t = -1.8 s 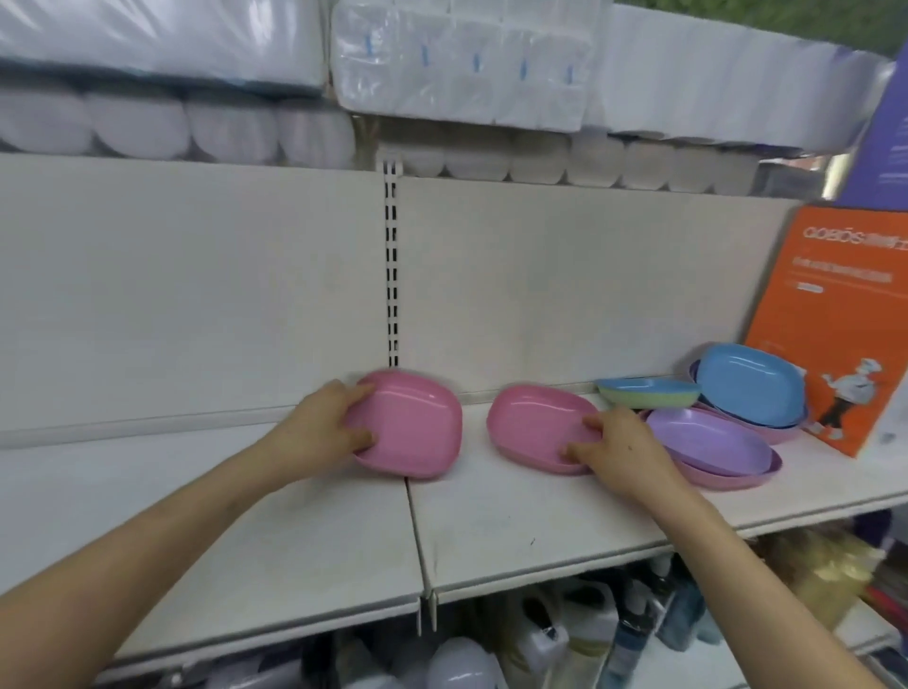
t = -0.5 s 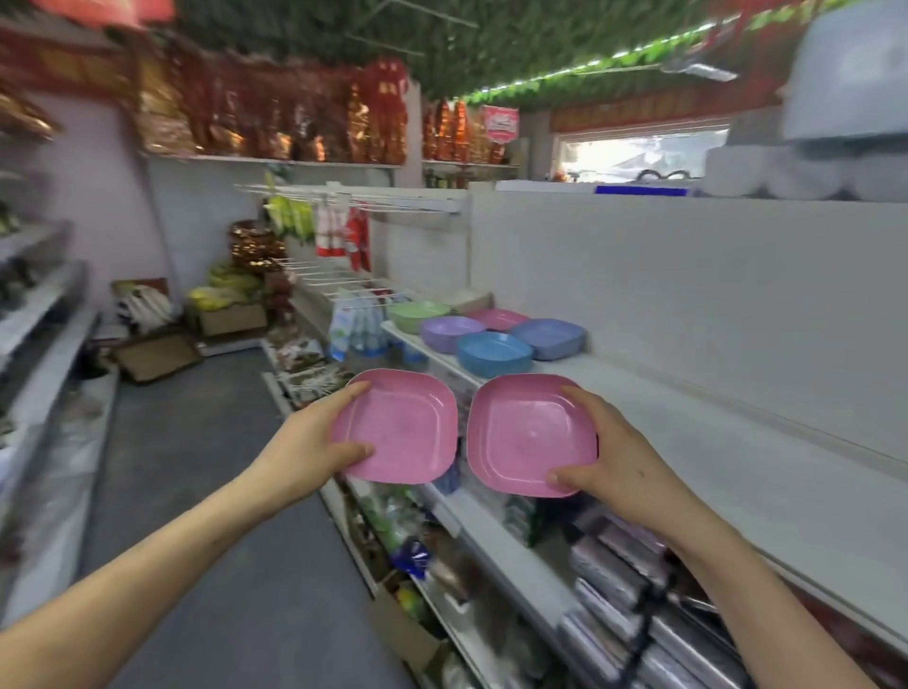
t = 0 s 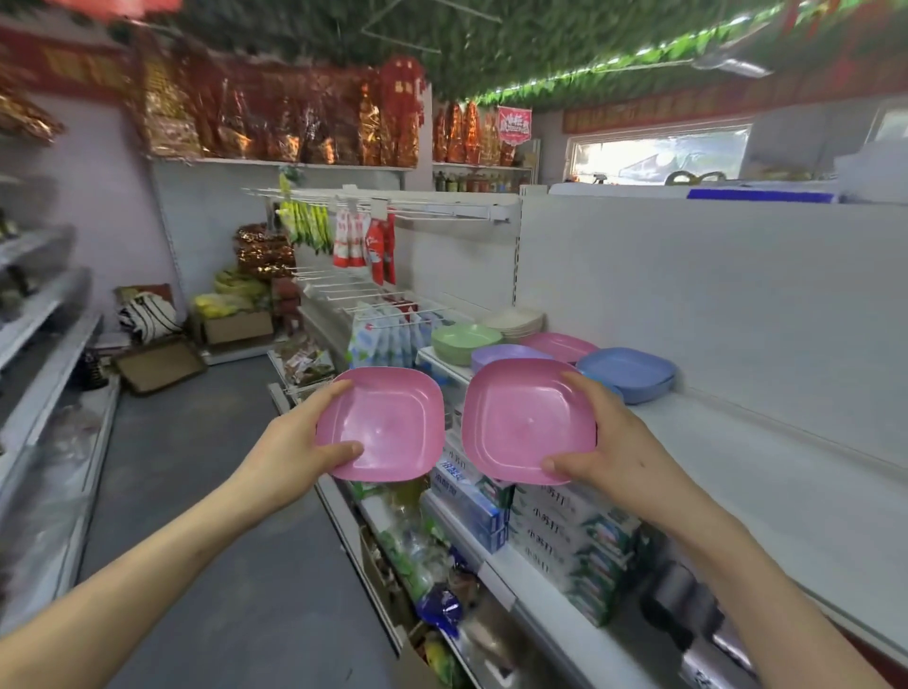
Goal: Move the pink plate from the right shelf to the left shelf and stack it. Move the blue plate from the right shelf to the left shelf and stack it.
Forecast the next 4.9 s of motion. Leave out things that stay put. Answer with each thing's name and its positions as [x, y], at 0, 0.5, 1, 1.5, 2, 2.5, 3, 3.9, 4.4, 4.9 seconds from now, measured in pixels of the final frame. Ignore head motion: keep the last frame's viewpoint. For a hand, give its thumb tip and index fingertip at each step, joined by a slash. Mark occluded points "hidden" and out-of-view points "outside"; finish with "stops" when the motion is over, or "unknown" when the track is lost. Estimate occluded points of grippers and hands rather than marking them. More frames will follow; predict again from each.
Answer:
pink square plate: [380, 423] [452, 317] [487, 295] [479, 286] [510, 292] [553, 337] [557, 346] stops
pink square plate: [528, 420] [549, 311] [570, 314] [549, 340] [549, 345] hidden hidden hidden hidden hidden
left hand: [357, 447]/[349, 379] [437, 330]/[434, 287] [473, 307]/[477, 272] [470, 299]/[477, 270] [501, 300]/[517, 276] [540, 348]/[548, 334] [602, 342]/[615, 326] unknown
right hand: [547, 464]/[560, 368] [559, 340]/[580, 280] [572, 338]/[605, 297] [547, 357]/[576, 344] [562, 336]/[584, 331] [653, 319]/[661, 323] [765, 366]/[775, 366] unknown

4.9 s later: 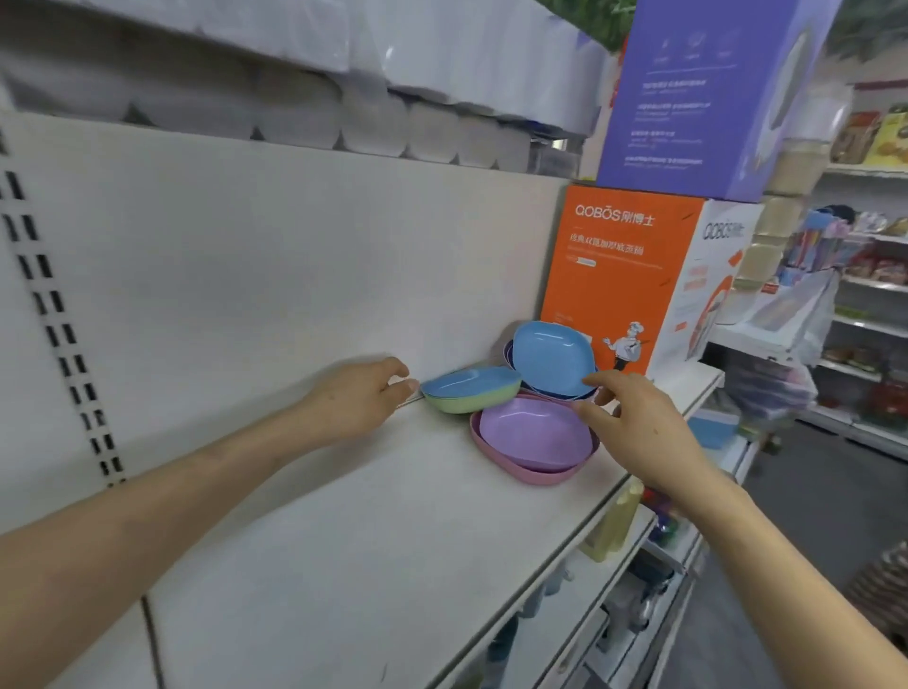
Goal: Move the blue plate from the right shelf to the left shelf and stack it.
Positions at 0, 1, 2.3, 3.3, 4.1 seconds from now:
bright blue square plate: [470, 382] [452, 388] [336, 362] hidden hidden
bright blue square plate: [553, 358] [543, 360] [473, 329] hidden hidden
left hand: [414, 376]/[408, 383] [401, 374]/[407, 365] [315, 397]/[298, 333] unknown
right hand: [578, 397]/[583, 373] [587, 366]/[586, 356] [484, 348]/[498, 291] unknown

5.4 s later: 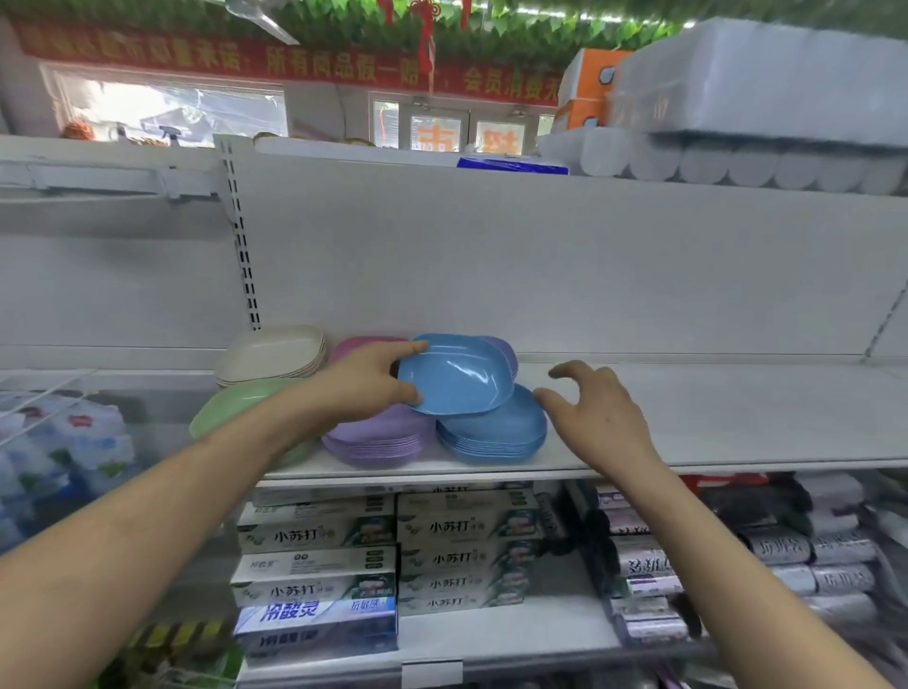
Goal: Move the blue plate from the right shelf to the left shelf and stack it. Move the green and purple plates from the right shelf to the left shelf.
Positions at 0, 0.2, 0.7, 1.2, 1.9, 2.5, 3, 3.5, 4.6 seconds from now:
bright blue square plate: [454, 376] [487, 399] [498, 417] stops
left hand: [423, 395]/[430, 341] [454, 416]/[459, 367] [494, 411]/[481, 374] [813, 377]/[788, 348] outside outside outside outside outside
right hand: [541, 390]/[553, 371] [584, 388]/[592, 371] [636, 372]/[637, 359] outside outside outside outside outside outside

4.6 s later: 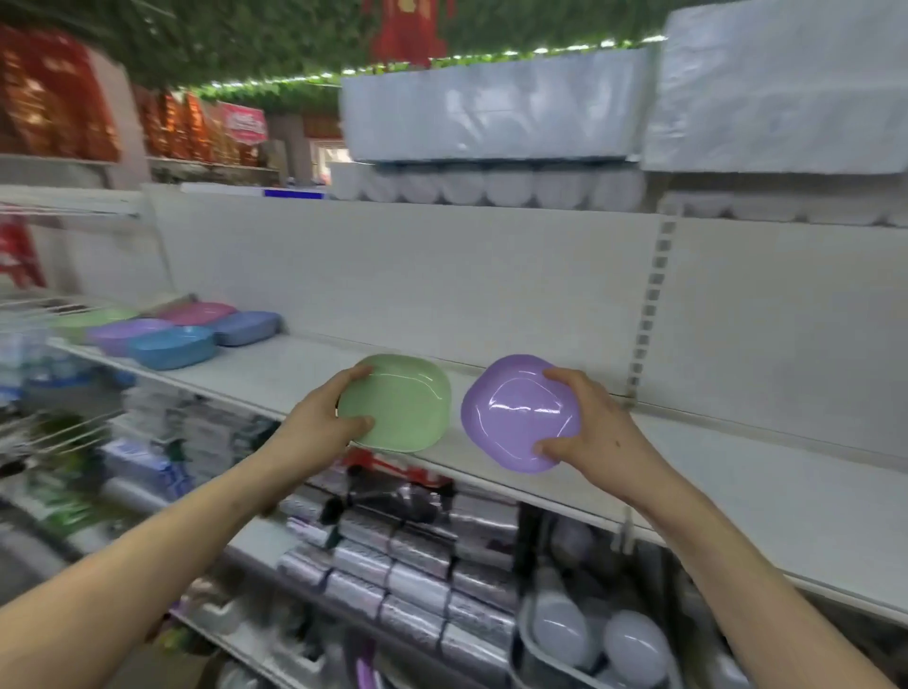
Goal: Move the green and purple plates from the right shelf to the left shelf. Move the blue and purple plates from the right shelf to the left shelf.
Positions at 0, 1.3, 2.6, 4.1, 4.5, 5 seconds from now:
green square plate: [396, 403] [7, 318] [61, 300] hidden hidden hidden
purple square plate: [521, 412] [137, 317] [134, 332] hidden hidden hidden
left hand: [353, 420]/[360, 367] outside [45, 304]/[61, 282] [312, 370]/[334, 348] [500, 447]/[535, 422] [795, 448]/[818, 424]
right hand: [527, 445]/[532, 373] [123, 328]/[128, 281] [130, 343]/[142, 326] [337, 403]/[372, 375] [554, 542]/[612, 510] outside

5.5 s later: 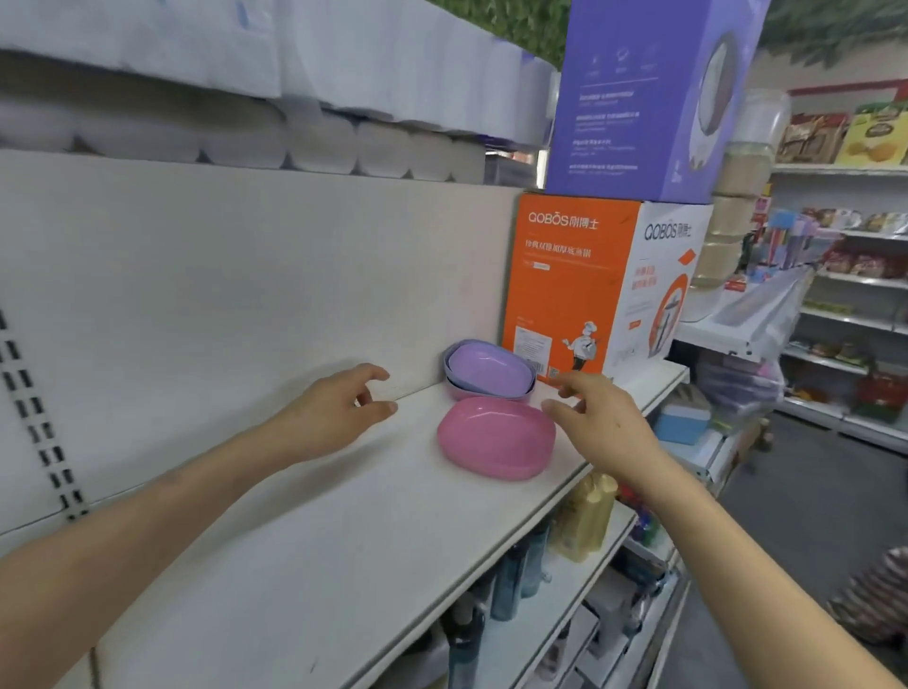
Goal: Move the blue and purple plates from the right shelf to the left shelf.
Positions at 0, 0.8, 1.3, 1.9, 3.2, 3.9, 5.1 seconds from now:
purple square plate: [491, 368] [476, 376] [471, 374] [499, 334] outside hidden hidden
periwinkle blue square plate: [460, 382] [460, 382] [460, 382] [484, 386] hidden hidden hidden
left hand: [393, 398]/[390, 375] [400, 375]/[392, 361] [427, 372]/[415, 362] [448, 395]/[440, 388] unknown
right hand: [546, 397]/[545, 374] [508, 376]/[500, 344] [518, 348]/[497, 329] [532, 328]/[522, 304] outside unknown

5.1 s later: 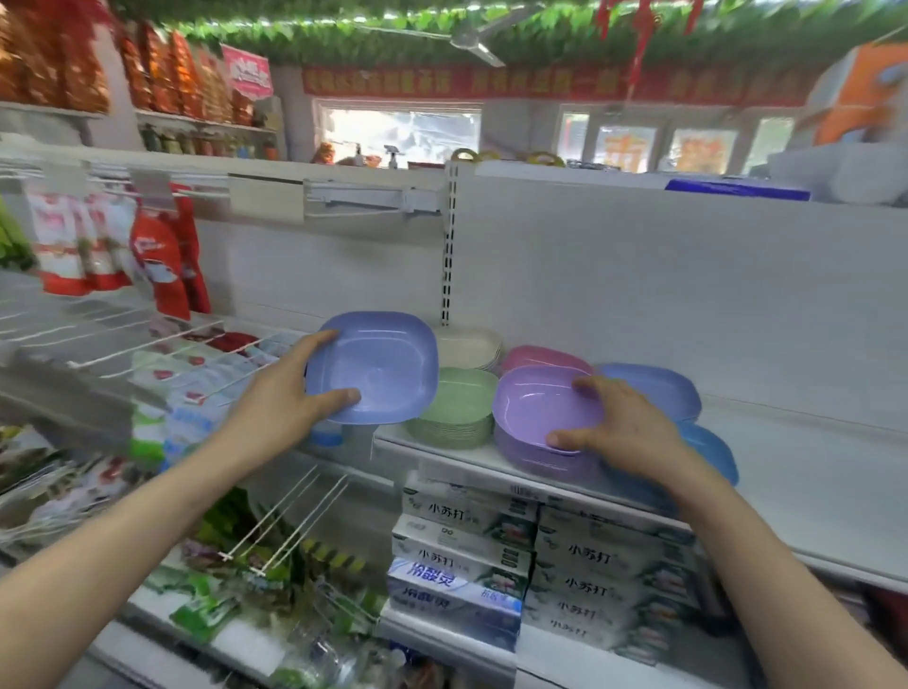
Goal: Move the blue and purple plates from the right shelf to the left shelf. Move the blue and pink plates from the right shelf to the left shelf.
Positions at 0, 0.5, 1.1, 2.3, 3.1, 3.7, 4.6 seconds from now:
periwinkle blue square plate: [372, 368] [393, 348] [610, 329] [661, 375] hidden hidden hidden
left hand: [354, 391]/[338, 332] [378, 369]/[368, 319] [581, 347]/[565, 298] [873, 431]/[870, 389] outside outside outside
right hand: [549, 438]/[574, 382] [548, 444]/[562, 410] [784, 414]/[788, 396] outside unknown

